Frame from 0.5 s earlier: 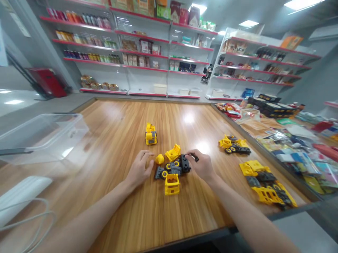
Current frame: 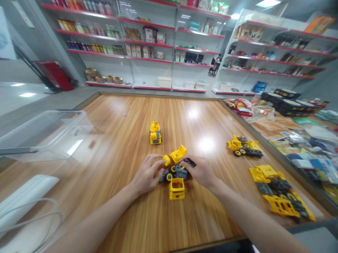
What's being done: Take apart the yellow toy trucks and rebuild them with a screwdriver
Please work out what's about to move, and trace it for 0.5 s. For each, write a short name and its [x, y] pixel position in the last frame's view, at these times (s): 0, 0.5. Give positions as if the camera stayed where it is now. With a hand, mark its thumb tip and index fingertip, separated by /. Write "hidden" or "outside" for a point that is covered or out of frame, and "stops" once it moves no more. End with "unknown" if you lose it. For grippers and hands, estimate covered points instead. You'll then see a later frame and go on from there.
right hand: [184, 164]/[183, 161] [191, 163]/[191, 161]

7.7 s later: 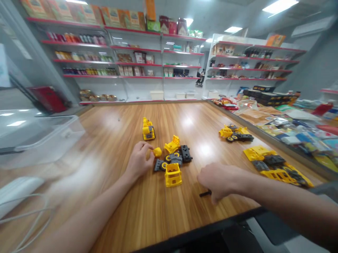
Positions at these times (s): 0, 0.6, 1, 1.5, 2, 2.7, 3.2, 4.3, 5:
black screwdriver: [206, 193] [185, 144] [184, 144] hidden hidden [189, 149] [178, 170] [187, 154] [184, 165]
yellow toy truck cab: [173, 175] [173, 175] [173, 175] [174, 174] [168, 165] [142, 153] stops
black toy truck chassis: [185, 154] [185, 154] [185, 154] [184, 151] [187, 148] [177, 146] [164, 169] [148, 161] [150, 163]
left hand: [151, 153]/[153, 150] [146, 148]/[147, 148] [153, 153]/[155, 148] [174, 180]/[179, 165] [169, 169]/[171, 154] [146, 151]/[142, 141] [162, 156]/[167, 158] [149, 153]/[158, 155] [151, 155]/[157, 158]
right hand: [211, 203]/[212, 188] [188, 146]/[185, 149] [186, 144]/[186, 148] [181, 151]/[191, 156] [186, 149]/[193, 154] [179, 147]/[181, 151] [165, 175]/[174, 172] [185, 155]/[184, 155] [177, 171]/[178, 162]

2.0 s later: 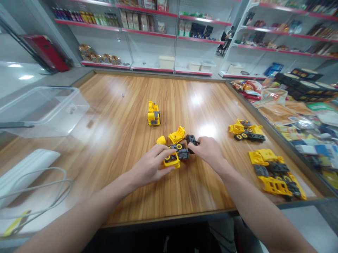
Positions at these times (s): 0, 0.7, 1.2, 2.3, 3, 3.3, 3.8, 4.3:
black screwdriver: hidden [194, 148] [180, 165] [191, 148] [186, 158] [186, 155] [187, 158] [186, 162]
yellow toy truck cab: [171, 161] [147, 142] stops
black toy truck chassis: [192, 143] [182, 143] [166, 164] [152, 153] [154, 155] [157, 156] [165, 162] [165, 164]
left hand: [172, 165]/[175, 152] [150, 142]/[147, 130] [166, 153]/[170, 153] [153, 146]/[162, 148] [155, 148]/[161, 151] [158, 150]/[163, 152] [166, 156]/[169, 155] [164, 161]/[170, 156]
right hand: [191, 144]/[197, 149] [185, 145]/[185, 148] [167, 171]/[175, 167] [189, 150]/[188, 149] [179, 163]/[181, 155] [179, 158]/[181, 152] [178, 159]/[176, 148] [177, 162]/[175, 150]

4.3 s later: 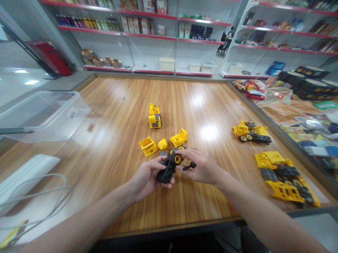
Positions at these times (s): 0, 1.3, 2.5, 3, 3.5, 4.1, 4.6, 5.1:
black screwdriver: [190, 167] [179, 176] [193, 156] [190, 162] [190, 159] stops
black toy truck chassis: [167, 169] [159, 164] [165, 164] [166, 170] [166, 167] stops
black toy wheel with yellow hub: [177, 160] [165, 158] [173, 153] [176, 160] [175, 156] stops
left hand: [167, 166]/[172, 160] [160, 155]/[168, 153] [170, 150]/[175, 151] [171, 153]/[177, 159] [171, 151]/[177, 155] stops
right hand: [180, 167]/[177, 154] [175, 185]/[178, 176] [182, 154]/[182, 153] [178, 161]/[174, 156] [180, 157]/[179, 154] [177, 159]/[177, 157] [183, 156]/[183, 163] [180, 156]/[180, 159]

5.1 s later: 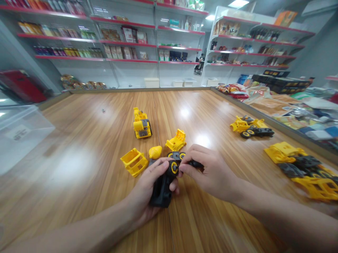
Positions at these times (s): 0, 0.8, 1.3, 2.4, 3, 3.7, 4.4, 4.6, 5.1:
black screwdriver: [195, 165] [191, 169] [192, 171] [192, 175] [193, 176] stops
black toy wheel with yellow hub: [174, 167] [175, 168] [175, 170] [177, 173] stops
left hand: [170, 162]/[175, 165] [172, 164]/[173, 165] [173, 164]/[173, 165] [175, 167]/[174, 168] [174, 168]/[173, 169] [175, 169]/[174, 169] [177, 169]/[175, 169] [176, 170]/[176, 169] [173, 172]/[174, 168]
right hand: [183, 166]/[184, 171] [182, 171]/[181, 170] [182, 173]/[182, 175] [183, 177]/[187, 182] [184, 178]/[185, 181] [184, 178]/[191, 186] stops

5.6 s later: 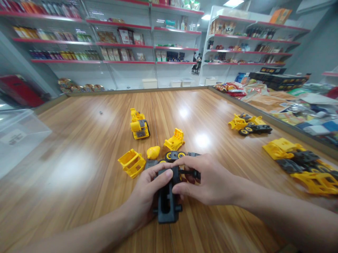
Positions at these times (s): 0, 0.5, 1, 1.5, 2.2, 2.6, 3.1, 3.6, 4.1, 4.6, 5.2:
black screwdriver: [192, 174] [198, 148] [190, 159] [190, 156] [200, 158] [200, 161] [200, 165] [197, 171] [196, 165] [195, 169] [193, 170]
black toy truck chassis: [168, 197] [158, 193] [182, 209] [169, 205] [170, 198] [175, 189] [172, 190] [170, 193] [165, 189] [166, 195] [167, 195]
black toy wheel with yellow hub: [177, 175] [172, 173] [193, 187] [183, 187] hidden hidden hidden hidden hidden hidden hidden
black toy wheel with yellow hub: [181, 155] [181, 155] [182, 156] [182, 154] [177, 159] [176, 162] [177, 163] [176, 169] [176, 166] [177, 172] [177, 173]
left hand: [174, 170]/[179, 170] [163, 168]/[178, 169] [175, 200]/[195, 182] [176, 184]/[185, 180] [165, 163]/[178, 169] [167, 166]/[176, 163] [166, 164]/[173, 165] [168, 165]/[173, 166] [166, 161]/[176, 167] [172, 166]/[179, 169] [174, 168]/[176, 167]
right hand: [176, 189]/[174, 173] [192, 150]/[188, 149] [184, 163]/[183, 157] [184, 158]/[184, 156] [182, 163]/[178, 156] [183, 165]/[179, 159] [185, 172]/[178, 163] [182, 179]/[177, 171] [182, 173]/[178, 166] [182, 180]/[179, 165] [188, 175]/[194, 181]

